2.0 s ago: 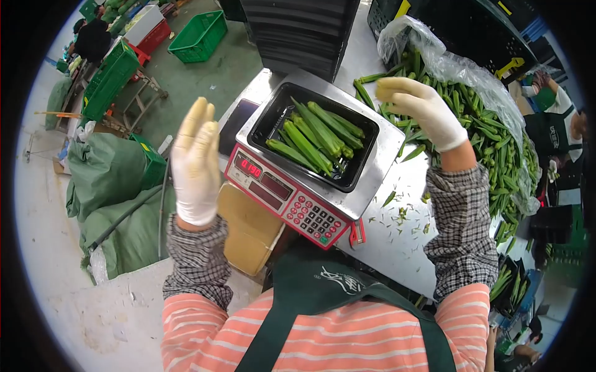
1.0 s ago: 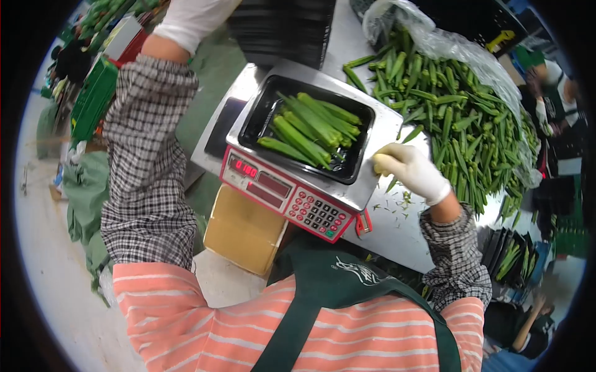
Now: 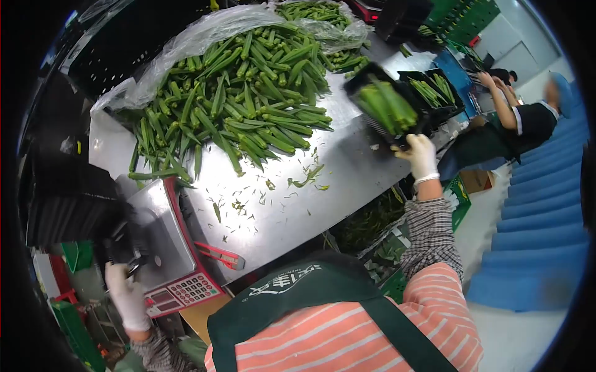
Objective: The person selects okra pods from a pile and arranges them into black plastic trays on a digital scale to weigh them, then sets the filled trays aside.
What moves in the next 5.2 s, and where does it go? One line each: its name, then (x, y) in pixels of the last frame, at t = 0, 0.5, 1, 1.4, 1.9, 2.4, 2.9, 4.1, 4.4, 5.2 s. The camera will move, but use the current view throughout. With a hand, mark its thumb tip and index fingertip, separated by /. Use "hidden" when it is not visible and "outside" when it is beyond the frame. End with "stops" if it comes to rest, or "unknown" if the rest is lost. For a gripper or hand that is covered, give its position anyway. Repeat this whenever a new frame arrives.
black plastic tray: (385, 102) (408, 112) stops
black plastic tray: (121, 246) (134, 248) stops
bunch of okra pods: hidden hidden hidden (245, 156) (209, 194) (220, 159) (229, 183) (220, 177) (241, 146) (244, 167)
bunch of okra pods: hidden hidden hidden (293, 146) (304, 115) (334, 128) (335, 156) (280, 178) (281, 180) (305, 146)
left hand: (132, 278)/(127, 272) (192, 232)/(182, 206) (264, 132)/(256, 112) (260, 168)/(264, 158) (185, 181)/(195, 172) (231, 152)/(222, 154) (242, 177)/(235, 177) (230, 166)/(227, 164) (256, 144)/(234, 144) (241, 156)/(240, 142)
right hand: (409, 134)/(406, 138) (429, 133)/(429, 144) (284, 122)/(282, 102) (301, 149)/(294, 132) (303, 118)/(302, 112) (332, 131)/(329, 125) (339, 156)/(334, 147) (290, 180)/(282, 163) (293, 180)/(283, 156) (311, 145)/(293, 142)

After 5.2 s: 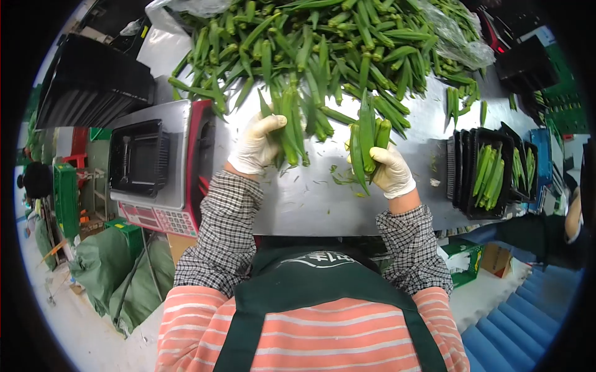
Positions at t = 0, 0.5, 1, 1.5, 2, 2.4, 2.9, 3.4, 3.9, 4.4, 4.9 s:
bunch of okra pods: (287, 128) (270, 142) (124, 166) (133, 171) stops
bunch of okra pods: (367, 141) (321, 133) (135, 128) (135, 142) stops
pair of okra pods: hidden hidden hidden (270, 142) (282, 130) (252, 130) (252, 150) (249, 154) (209, 155) (129, 180) (129, 180)
bunch of okra pods: hidden hidden hidden hidden (314, 113) (320, 119) (334, 124) (330, 132) (237, 142) (137, 155) (137, 155)
single okra pod: hidden hidden hidden hidden hidden hidden hidden hidden (231, 171) (134, 132) (142, 164)
left hand: (283, 120)/(294, 101) (238, 145)/(266, 112) (101, 170)/(103, 149) (116, 179)/(109, 155) (286, 149)/(265, 119) (254, 142)/(258, 123) (241, 148)/(264, 127) (243, 147)/(259, 138) (190, 165)/(198, 146) (84, 221)/(92, 199) (86, 189)/(83, 175)
right hand: (373, 152)/(354, 133) (311, 145)/(295, 125) (111, 160)/(118, 141) (294, 109)/(297, 106) (321, 106)/(321, 96) (320, 135)/(330, 114) (342, 136)/(331, 133) (352, 146)/(326, 149) (222, 189)/(217, 151) (131, 144)/(134, 129) (140, 176)/(141, 161)

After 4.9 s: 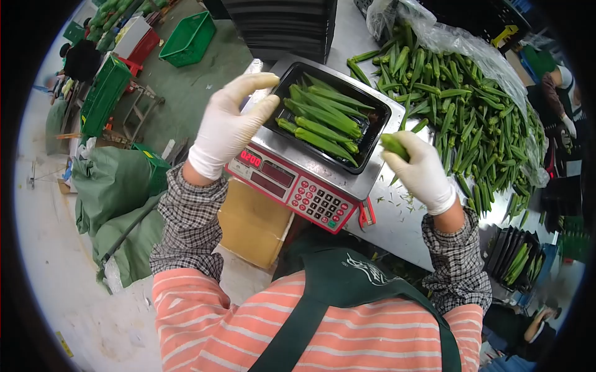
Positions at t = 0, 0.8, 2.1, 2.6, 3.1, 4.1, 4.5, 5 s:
black plastic tray: (518, 260) (518, 260) (518, 260) (518, 260) (518, 260) (522, 266) (528, 275) (531, 274)
black plastic tray: (325, 117) (325, 117) (322, 115) (490, 196) (545, 268) (539, 269) (541, 276) (545, 276)
black plastic tray: hidden hidden outside (332, 88) (349, 121) hidden hidden hidden
stack of okra-filled black trays: (500, 254) (500, 254) (500, 254) (500, 254) (500, 254) (505, 257) (514, 267) (518, 267)
single okra pod: (394, 146) (421, 118) (369, 142) (496, 242) (532, 297) (532, 290) (532, 298) (537, 296)
left hand: (272, 102)/(275, 81) (263, 81)/(266, 65) outside (333, 132)/(347, 133) (408, 181)/(437, 154) (516, 260)/(512, 248) (523, 272)/(519, 260) (529, 272)/(520, 256)
right hand: (384, 154)/(384, 139) (411, 127)/(400, 117) (357, 147)/(362, 146) (491, 237)/(489, 229) (534, 289)/(533, 288) (532, 286)/(528, 287) (533, 293)/(529, 295) (540, 289)/(534, 292)

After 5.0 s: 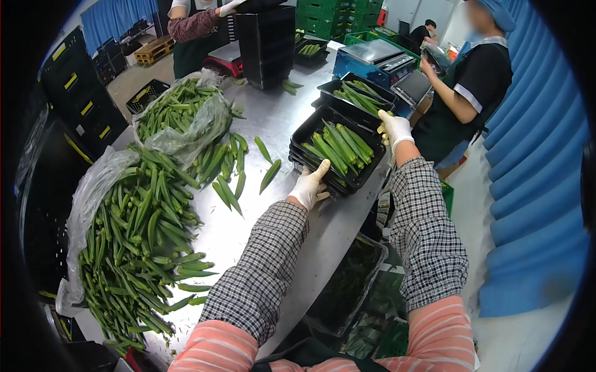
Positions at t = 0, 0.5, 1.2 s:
single okra pod: (388, 115) (392, 119) (165, 245)
left hand: (328, 160)/(309, 166) (283, 226)/(278, 219) (137, 334)/(131, 326)
right hand: (377, 110)/(380, 123) (380, 116)/(381, 125) (161, 254)/(168, 248)

